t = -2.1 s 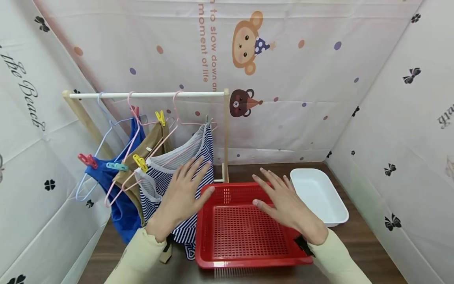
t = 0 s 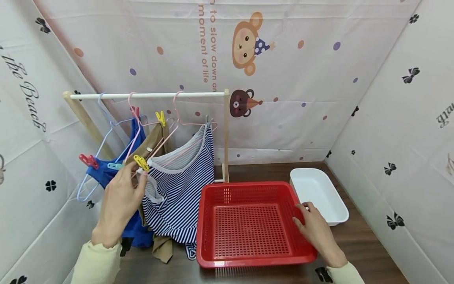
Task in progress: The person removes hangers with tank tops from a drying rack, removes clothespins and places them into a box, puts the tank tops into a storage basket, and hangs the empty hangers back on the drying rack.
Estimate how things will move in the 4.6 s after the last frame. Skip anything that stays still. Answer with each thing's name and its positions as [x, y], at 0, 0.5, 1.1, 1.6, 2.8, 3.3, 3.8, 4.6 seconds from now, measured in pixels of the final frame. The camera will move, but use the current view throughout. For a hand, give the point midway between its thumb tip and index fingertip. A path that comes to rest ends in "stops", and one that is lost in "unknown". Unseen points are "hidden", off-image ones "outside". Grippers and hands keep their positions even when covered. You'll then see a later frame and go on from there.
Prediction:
pink wire hanger: [177, 136] [178, 137] [180, 137] [181, 137] [180, 135] [179, 143] [178, 149] [177, 157]
yellow clothespin: [141, 163] [144, 164] [147, 164] [148, 165] [145, 171] [142, 179] [138, 185] [133, 194]
gray clothespin: [208, 121] [207, 120] [209, 120] [210, 120] [212, 112] [210, 117] [211, 123] [213, 130]
left hand: [140, 169] [144, 171] [154, 170] [154, 171] [151, 177] [148, 185] [144, 192] [140, 200]

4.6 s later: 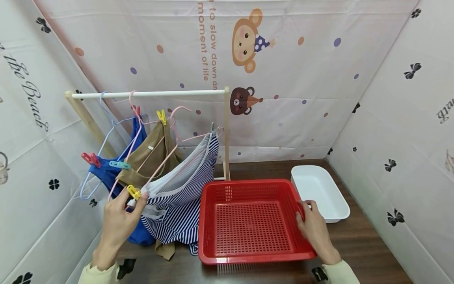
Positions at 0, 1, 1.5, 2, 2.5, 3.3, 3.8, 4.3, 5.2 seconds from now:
blue and white striped tank top: [180, 196] [176, 202] [175, 204] [179, 203] [186, 198] [204, 188] [218, 181] [235, 180] [230, 193]
pink wire hanger: [178, 155] [176, 164] [175, 166] [184, 166] [200, 159] [228, 156] [239, 154] [252, 159] [252, 185]
yellow clothespin: [134, 192] [124, 202] [119, 207] [128, 200] [144, 188] [172, 176] [182, 169] [197, 174] [202, 195]
gray clothespin: [214, 128] [214, 139] [214, 143] [226, 143] [240, 141] [267, 145] [279, 143] [294, 154] [287, 181]
left hand: [142, 198] [131, 207] [127, 210] [137, 205] [154, 193] [181, 181] [191, 175] [206, 180] [207, 205]

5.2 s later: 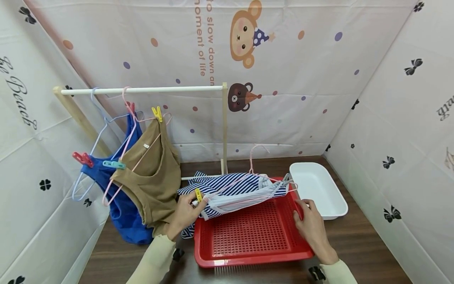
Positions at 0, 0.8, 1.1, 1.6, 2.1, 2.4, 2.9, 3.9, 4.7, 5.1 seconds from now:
pink wire hanger: [250, 184] [251, 192] stops
yellow clothespin: [199, 195] [201, 208] stops
gray clothespin: [287, 180] [288, 186] [288, 187] [289, 186] [287, 186] [287, 186] [286, 188] [309, 182] [313, 199] [305, 201]
left hand: [205, 204] [207, 218] stops
right hand: [299, 208] [299, 208] [305, 194] [298, 185] [294, 186] [292, 187] [296, 186] [313, 181] [317, 198] [316, 194]

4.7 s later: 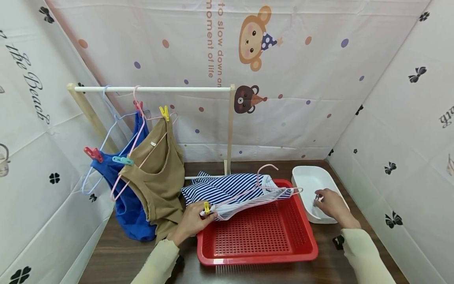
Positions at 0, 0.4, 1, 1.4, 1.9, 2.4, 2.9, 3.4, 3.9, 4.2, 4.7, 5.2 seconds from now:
blue and white striped tank top: [231, 193] [231, 193] [230, 193] [230, 193] [225, 192] [235, 187] [234, 187] [234, 186] [215, 191] [228, 193] stops
pink wire hanger: [255, 192] [255, 193] [255, 192] [255, 192] [265, 187] [256, 190] [256, 190] [256, 189] [259, 188] [254, 189] stops
yellow clothespin: [207, 207] [207, 207] [207, 206] [207, 207] [207, 207] [206, 207] [206, 205] [207, 200] [223, 187] [241, 181] [287, 170] [311, 171]
right hand: [319, 200] [318, 197] [305, 181] [279, 183] [231, 196] [205, 209] [207, 207] [206, 203] [221, 189] [240, 183] [291, 170] [314, 172]

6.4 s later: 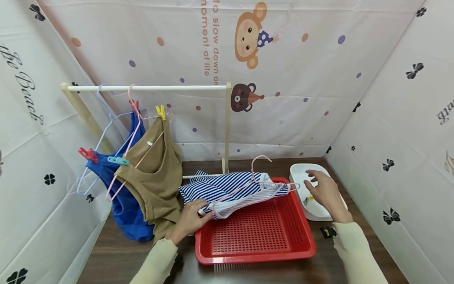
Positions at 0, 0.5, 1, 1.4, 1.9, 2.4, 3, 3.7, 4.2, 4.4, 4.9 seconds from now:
left hand: [214, 213] [213, 213] [209, 211] [197, 215] [196, 215] stops
right hand: [310, 178] [285, 186] [286, 189] [288, 189] [294, 187] [299, 184] [304, 187] [300, 190] [297, 188] [297, 190] [303, 182]

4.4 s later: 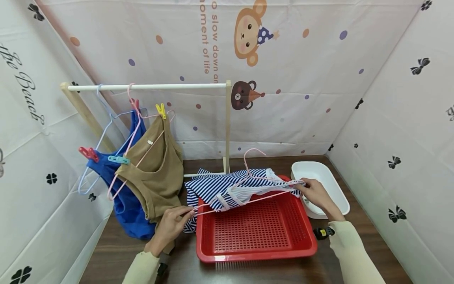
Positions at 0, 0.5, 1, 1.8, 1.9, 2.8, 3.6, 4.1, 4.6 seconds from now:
pink wire hanger: [250, 185] [250, 185] [249, 185] [255, 189] [255, 190] [256, 192] stops
left hand: [194, 214] [193, 214] [193, 215] [198, 214] [198, 213] [212, 203] [218, 201] [195, 207] [189, 214]
right hand: [298, 188] [304, 181] [305, 182] [295, 190] [295, 191] stops

